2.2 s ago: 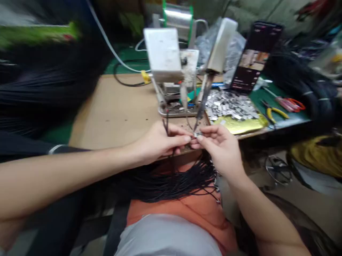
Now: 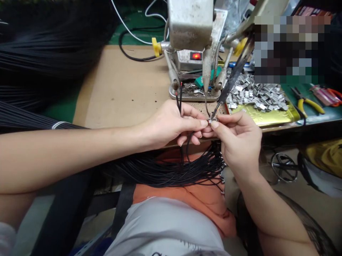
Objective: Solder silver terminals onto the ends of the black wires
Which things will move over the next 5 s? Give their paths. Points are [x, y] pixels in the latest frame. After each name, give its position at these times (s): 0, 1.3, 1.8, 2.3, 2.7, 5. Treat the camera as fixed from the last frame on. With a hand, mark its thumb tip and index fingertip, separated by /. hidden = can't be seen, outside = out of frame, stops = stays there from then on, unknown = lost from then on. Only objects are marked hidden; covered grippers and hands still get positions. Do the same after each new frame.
black wire: [188, 146] [209, 138] hidden hidden hidden hidden
black wire: [177, 102] hidden hidden [222, 149] [142, 145] hidden
black wire: [181, 101] hidden hidden [226, 150] [141, 135] hidden
silver terminal: [212, 122] [220, 128] hidden hidden hidden hidden
right hand: [209, 122]/[219, 120] [210, 130]/[221, 125] [237, 165]/[240, 157] [196, 194]/[205, 163] [207, 170]/[193, 157] [235, 155]/[238, 153]

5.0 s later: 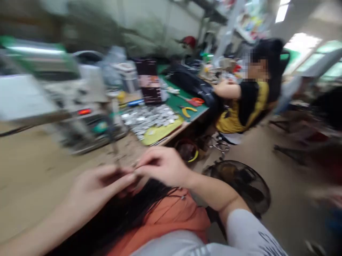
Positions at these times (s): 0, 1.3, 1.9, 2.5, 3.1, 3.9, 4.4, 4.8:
black wire: hidden [102, 212] [97, 212] [98, 208] [98, 196] [93, 197] stops
black wire: hidden [104, 171] [97, 171] [98, 167] [86, 158] [77, 156] stops
silver terminal: hidden [126, 170] [128, 169] [141, 151] [120, 152] [115, 154] [115, 153] [112, 155]
right hand: [128, 176]/[138, 171] [127, 170]/[126, 169] [133, 166]/[130, 173] [143, 148]/[142, 148] [115, 151]/[126, 146] [110, 154]/[119, 147] [113, 153]/[119, 146] [107, 156]/[117, 148]

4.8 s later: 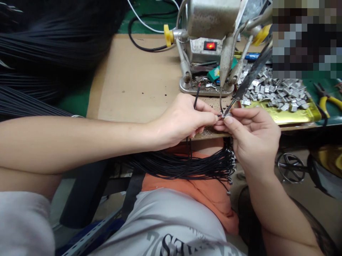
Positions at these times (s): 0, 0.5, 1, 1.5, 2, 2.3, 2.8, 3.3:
black wire: [188, 146] [192, 147] [193, 144] [193, 144] [197, 146] [200, 149] [200, 149] [204, 136]
black wire: [196, 99] [200, 103] [205, 106] [205, 104] [209, 108] [207, 109] [206, 108] [204, 109]
left hand: [215, 119]/[220, 125] [217, 122]/[221, 126] [216, 119]/[218, 124] [216, 119]/[219, 125] [221, 124]/[224, 126] [221, 125]/[224, 128] [220, 124]/[221, 127] [217, 125]/[222, 128]

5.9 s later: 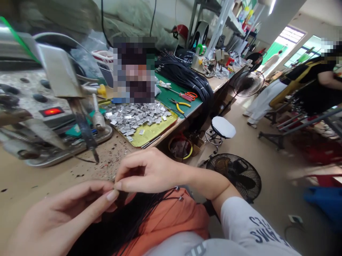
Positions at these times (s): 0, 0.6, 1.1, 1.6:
black wire: [114, 193] [115, 192] [111, 195] [97, 190]
silver terminal: [115, 184] [116, 182] [114, 183] [113, 177]
right hand: [115, 190]/[121, 189] [115, 186]/[119, 188] [116, 185]/[118, 183] [111, 180]/[114, 178]

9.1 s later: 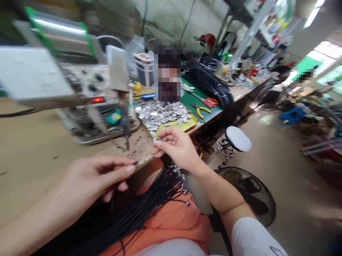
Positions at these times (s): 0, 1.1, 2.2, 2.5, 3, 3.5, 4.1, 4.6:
black wire: [113, 206] [112, 197] [110, 197] [111, 198] [117, 196] stops
silver terminal: [156, 141] [135, 148] [134, 146] [134, 147] [134, 149] [134, 148] [131, 150] [134, 148]
left hand: [138, 167]/[135, 164] [130, 156]/[132, 155] [128, 154]/[130, 156] [129, 156]/[131, 157] [133, 158]/[130, 156] [132, 157]/[129, 155] stops
right hand: [151, 143]/[159, 138] [129, 148]/[139, 141] [130, 147]/[137, 140] [130, 148]/[137, 142] [131, 150]/[137, 145] [132, 149]/[138, 143] [128, 151]/[135, 146] [133, 149]/[137, 144]

